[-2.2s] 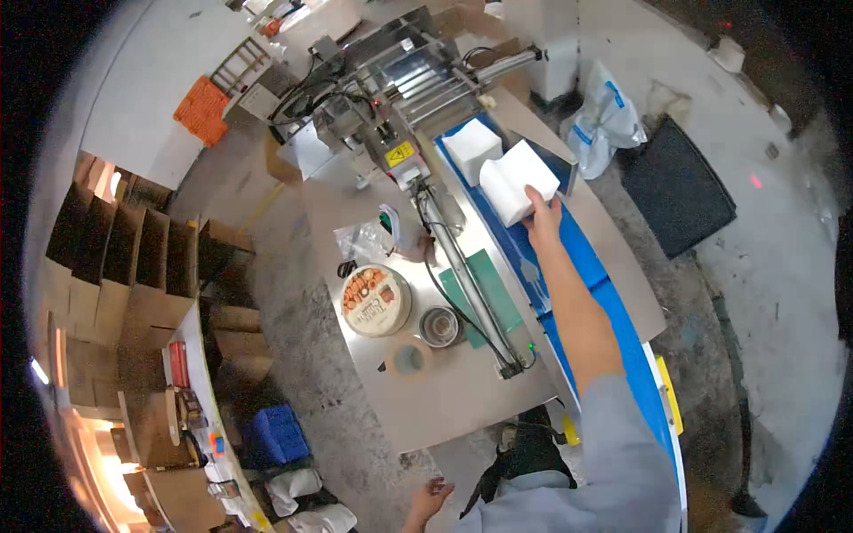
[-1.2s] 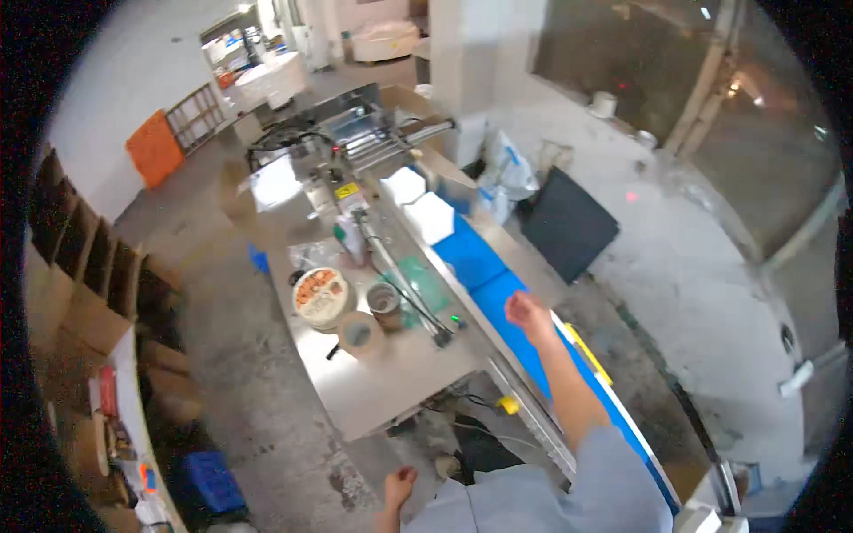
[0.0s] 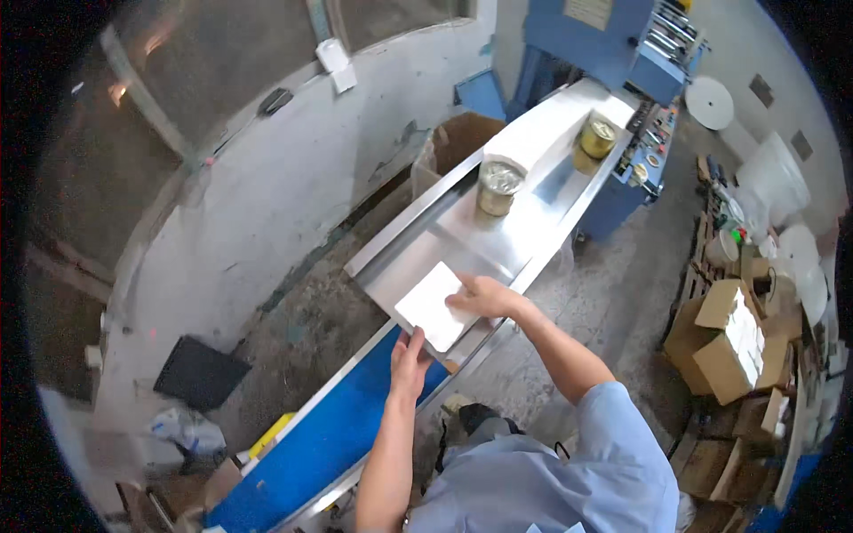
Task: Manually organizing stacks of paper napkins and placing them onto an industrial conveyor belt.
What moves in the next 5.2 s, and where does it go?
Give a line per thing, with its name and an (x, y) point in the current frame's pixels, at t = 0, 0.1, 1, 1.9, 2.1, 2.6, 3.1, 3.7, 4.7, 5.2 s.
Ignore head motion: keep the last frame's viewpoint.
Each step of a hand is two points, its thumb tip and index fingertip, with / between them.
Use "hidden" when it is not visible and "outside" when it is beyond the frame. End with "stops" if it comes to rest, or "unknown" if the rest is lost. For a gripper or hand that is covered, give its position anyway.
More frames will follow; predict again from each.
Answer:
plain white napkin stack: (437, 306) (416, 328) outside (232, 532) stops
silvery tape-wrapped cylindrical weight: (498, 187) (498, 187) (498, 187) (498, 187) (498, 187) (498, 187) (498, 187) (498, 187) (528, 222) (558, 194)
left hand: (420, 330)/(422, 323) (414, 342)/(418, 334) outside outside outside outside (439, 465)/(432, 458) (503, 338)/(499, 330) (510, 146)/(471, 164) (505, 160)/(475, 163)
right hand: (454, 304)/(457, 287) (436, 322)/(438, 302) outside/(281, 532) (231, 516)/(234, 506) (233, 506)/(238, 508) (312, 482)/(314, 483) (505, 370)/(503, 370) (557, 262)/(551, 251) (553, 222)/(531, 219) (582, 188)/(556, 173)

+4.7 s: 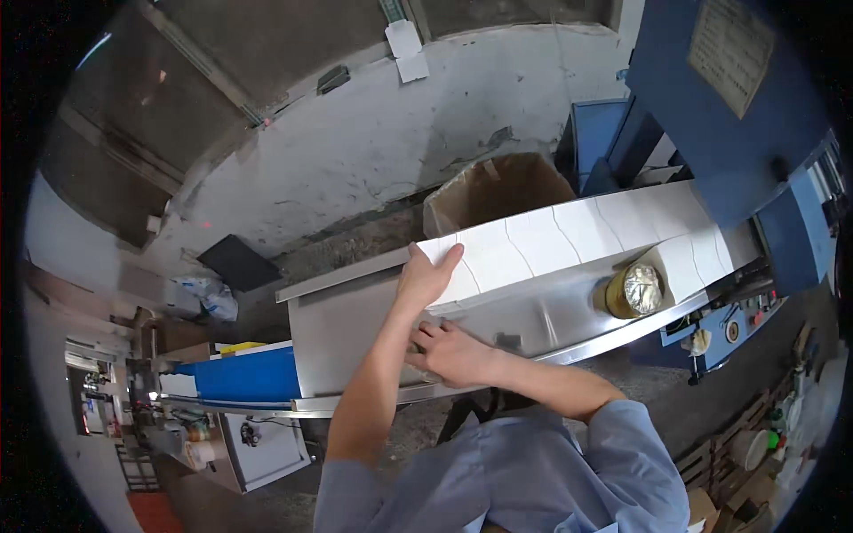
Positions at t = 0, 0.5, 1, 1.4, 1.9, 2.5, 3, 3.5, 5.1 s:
napkin stack with yellow logo: (448, 269) (446, 271) (343, 320) (315, 339) (300, 336) stops
napkin stack with yellow logo: (490, 256) (490, 256) (490, 256) (490, 256) (490, 256) (484, 259) (378, 316) (347, 322) (332, 329)
napkin stack with yellow logo: (538, 243) (538, 243) (538, 243) (538, 243) (538, 243) (538, 243) (538, 243) (538, 243) (400, 300)
silvery tape-wrapped cylindrical weight: (429, 346) (458, 349) stops
left hand: (460, 251)/(418, 248) (452, 263)/(429, 246) (311, 322)/(323, 312) (293, 335)/(290, 337) (427, 269)/(404, 260) (492, 253)/(451, 228) (351, 312)/(340, 299) (404, 323)/(395, 304) (472, 302)/(463, 296)
right hand: (443, 369)/(411, 354) (462, 373)/(443, 336) (463, 318)/(464, 297) (471, 307)/(469, 288) (494, 328)/(485, 304) (539, 312)/(526, 290) (527, 298)/(516, 281) (528, 302)/(518, 283) (559, 273)/(554, 258)

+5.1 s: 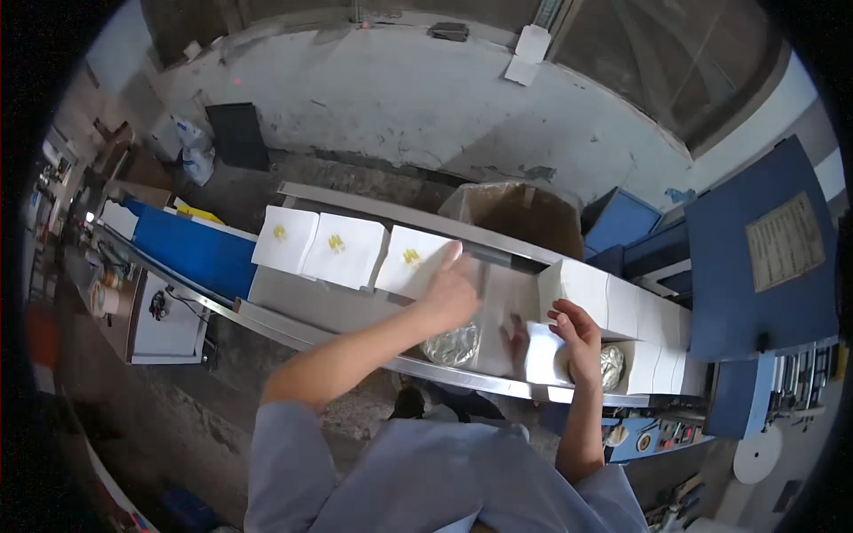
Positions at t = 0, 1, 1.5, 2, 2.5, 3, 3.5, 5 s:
napkin stack with yellow logo: (416, 263) (379, 253) stops
napkin stack with yellow logo: (574, 290) (585, 293) (490, 279) (433, 271) (440, 264) stops
napkin stack with yellow logo: (622, 305) (622, 305) (622, 305) (622, 305) (626, 305) (612, 303) (558, 287) (558, 288)
left hand: (478, 300)/(470, 291) (591, 290)/(565, 248) (470, 261)/(464, 237) (483, 298)/(478, 289) (632, 295)/(599, 257) (607, 290)/(594, 261) (551, 280)/(561, 260) (644, 302)/(628, 293)
right hand: (565, 317)/(563, 303) (603, 354)/(597, 332) (611, 329)/(604, 315) (601, 329)/(595, 311) (620, 356)/(616, 333) (637, 350)/(632, 329) (629, 334)/(626, 316) (486, 363)/(499, 320)

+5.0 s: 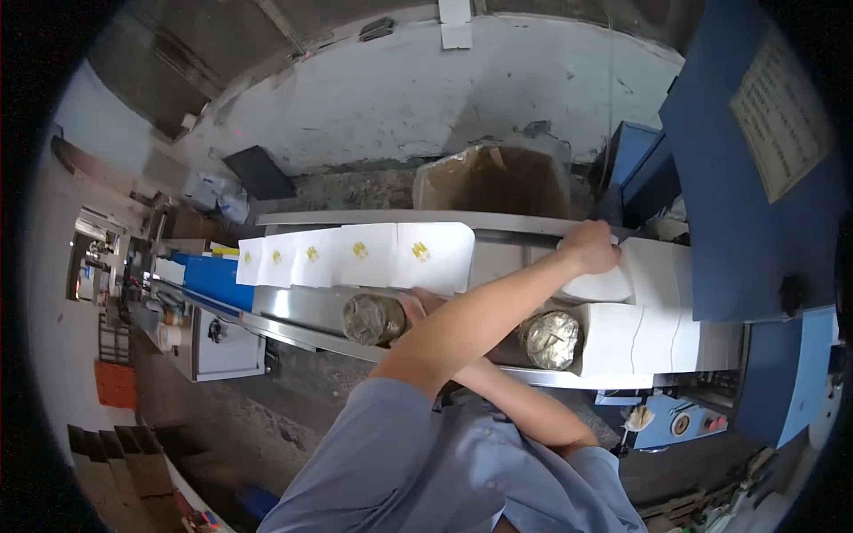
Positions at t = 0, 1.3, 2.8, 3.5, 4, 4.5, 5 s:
napkin stack with yellow logo: (596, 272) (390, 242) (400, 244) stops
napkin stack with yellow logo: (658, 272) (658, 272) (634, 269) (614, 261) (495, 235) (458, 353) (429, 416)
silvery tape-wrapped cylindrical weight: (375, 318) (556, 261) (617, 361) (611, 348) (600, 247) (626, 269) (636, 262)
left hand: (618, 252)/(601, 243) (361, 233)/(379, 214) (662, 244)/(622, 224) (618, 222)/(614, 226) (439, 232)/(452, 198) (403, 343)/(424, 308) (390, 391)/(429, 370)
right hand: (403, 341)/(410, 297) (542, 279)/(590, 229) (617, 409)/(687, 358) (617, 392)/(677, 338) (595, 275)/(627, 228) (595, 281)/(617, 261) (490, 420)/(467, 393)

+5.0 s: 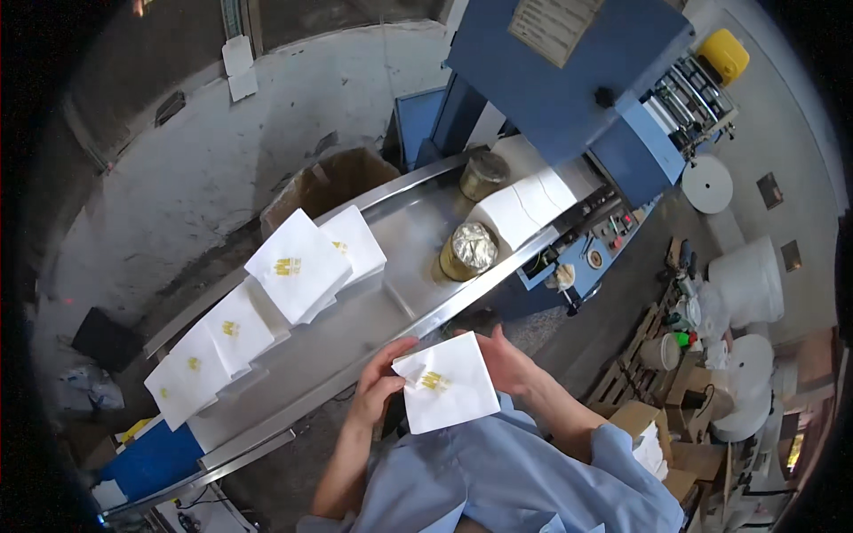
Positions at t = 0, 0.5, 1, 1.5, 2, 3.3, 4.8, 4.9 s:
napkin stack with yellow logo: (446, 382) (455, 468) (358, 525) outside outside (123, 490) stops
gold tape-wrapped cylindrical weight: (468, 251) (468, 251) (468, 251) (468, 251) hidden hidden (423, 272) (425, 267)
left hand: (404, 385)/(415, 342) (422, 470)/(402, 441) (349, 523)/(327, 496) outside outside outside (158, 403)/(176, 397) (154, 402)/(174, 396)
right hand: (496, 325)/(454, 338) (465, 448)/(452, 421) (380, 475)/(368, 469) outside (135, 518)/(132, 501) (122, 473)/(127, 468) (442, 255)/(444, 254) (443, 251)/(448, 255)

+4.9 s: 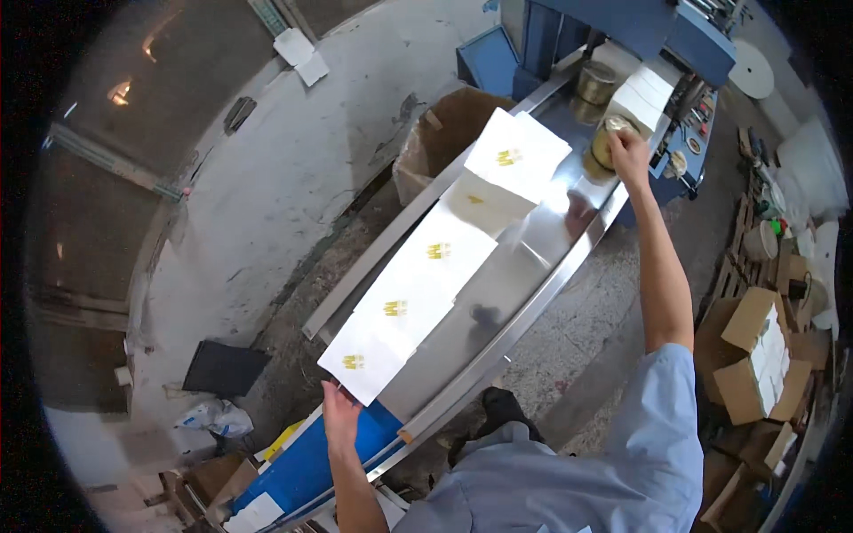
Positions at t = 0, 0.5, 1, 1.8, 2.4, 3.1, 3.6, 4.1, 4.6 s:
napkin stack with yellow logo: (360, 361) (361, 361) (368, 371) (276, 506) (283, 501) (286, 506) (278, 506) stops
left hand: (325, 383)/(347, 370) (343, 368)/(358, 356) (356, 379)/(360, 371) (275, 502)/(278, 490) (275, 499)/(277, 490) (266, 490)/(269, 489) (286, 475)/(283, 466) (289, 383)/(288, 369) (302, 429)/(304, 416)
right hand: (614, 133)/(614, 138) (565, 107)/(539, 137) (574, 109)/(563, 124) (297, 430)/(306, 437) (272, 464)/(289, 468) (284, 473)/(287, 468) (284, 349)/(306, 323) (269, 413)/(257, 383) (315, 412)/(311, 405)

